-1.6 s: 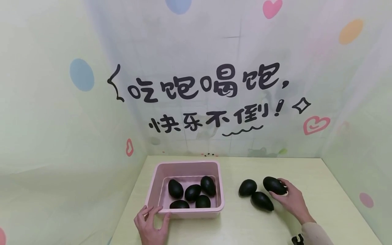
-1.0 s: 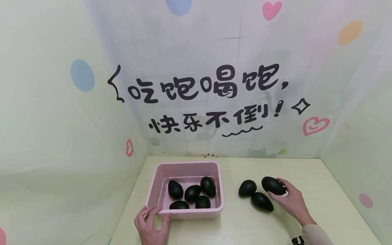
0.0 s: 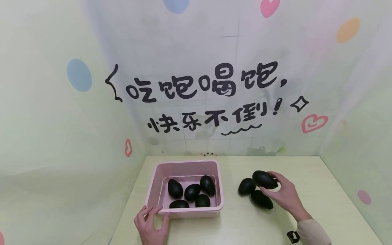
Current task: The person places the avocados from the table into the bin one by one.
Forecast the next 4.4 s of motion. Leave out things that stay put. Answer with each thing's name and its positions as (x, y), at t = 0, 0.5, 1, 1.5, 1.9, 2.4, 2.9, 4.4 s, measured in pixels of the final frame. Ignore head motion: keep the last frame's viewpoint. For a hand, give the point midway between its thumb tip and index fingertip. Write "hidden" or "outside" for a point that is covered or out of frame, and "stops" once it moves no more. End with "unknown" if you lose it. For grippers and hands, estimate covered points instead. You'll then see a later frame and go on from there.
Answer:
dark green avocado: (265, 180) (259, 179) (254, 179) (248, 180) (242, 180) (237, 180) (231, 179) (205, 197)
right hand: (258, 180) (253, 180) (247, 180) (241, 180) (236, 180) (231, 180) (225, 179) (204, 182)

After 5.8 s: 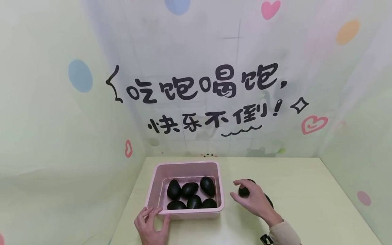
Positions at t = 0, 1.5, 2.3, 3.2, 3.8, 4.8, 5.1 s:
dark green avocado: (268, 201) (261, 199) (266, 196) (266, 196) (266, 194) (263, 190) (262, 189)
right hand: (226, 188) (249, 196) (259, 195) (260, 194) (259, 192) (256, 188) (255, 188)

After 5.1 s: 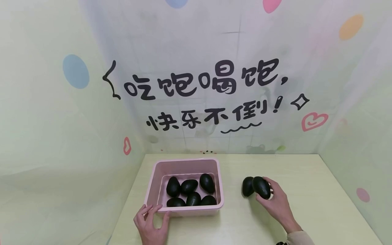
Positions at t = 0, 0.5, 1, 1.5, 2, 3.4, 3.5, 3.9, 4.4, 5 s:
dark green avocado: (262, 187) (258, 185) (254, 184) (251, 182) (247, 181) (232, 181) (230, 181) (226, 182) (221, 183) (217, 183)
right hand: (254, 186) (250, 183) (246, 182) (243, 181) (239, 180) (223, 181) (222, 180) (217, 181) (212, 183) (208, 182)

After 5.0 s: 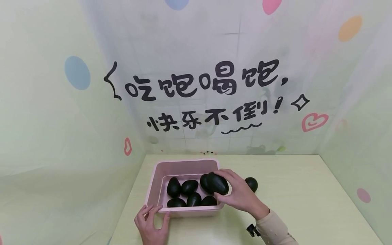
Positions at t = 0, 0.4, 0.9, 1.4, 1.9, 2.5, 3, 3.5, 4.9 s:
dark green avocado: (217, 184) (213, 184) (208, 192) (201, 189) stops
right hand: (209, 183) (206, 183) (205, 185) (211, 184) (215, 187) (217, 187) (223, 186) (231, 186) (242, 185)

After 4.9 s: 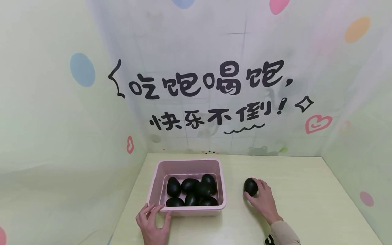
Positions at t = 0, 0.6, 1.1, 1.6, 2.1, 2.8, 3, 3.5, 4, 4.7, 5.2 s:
dark green avocado: (251, 186) (250, 187) (250, 187) (251, 187) (249, 187) (248, 184) (248, 184) (246, 182) (245, 181) (241, 180) (236, 179)
right hand: (244, 185) (242, 185) (242, 186) (243, 186) (241, 185) (240, 182) (240, 182) (239, 181) (238, 180) (233, 179) (229, 178)

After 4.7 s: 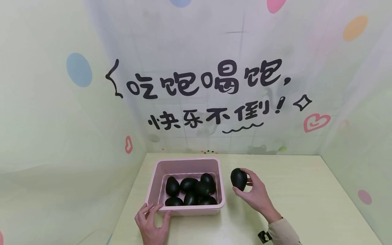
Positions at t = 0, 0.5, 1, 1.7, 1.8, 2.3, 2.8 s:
dark green avocado: (239, 179) (235, 178) (228, 180) (222, 180) (222, 179) (215, 180) (210, 182)
right hand: (232, 178) (227, 178) (221, 179) (215, 179) (214, 178) (208, 179) (203, 182)

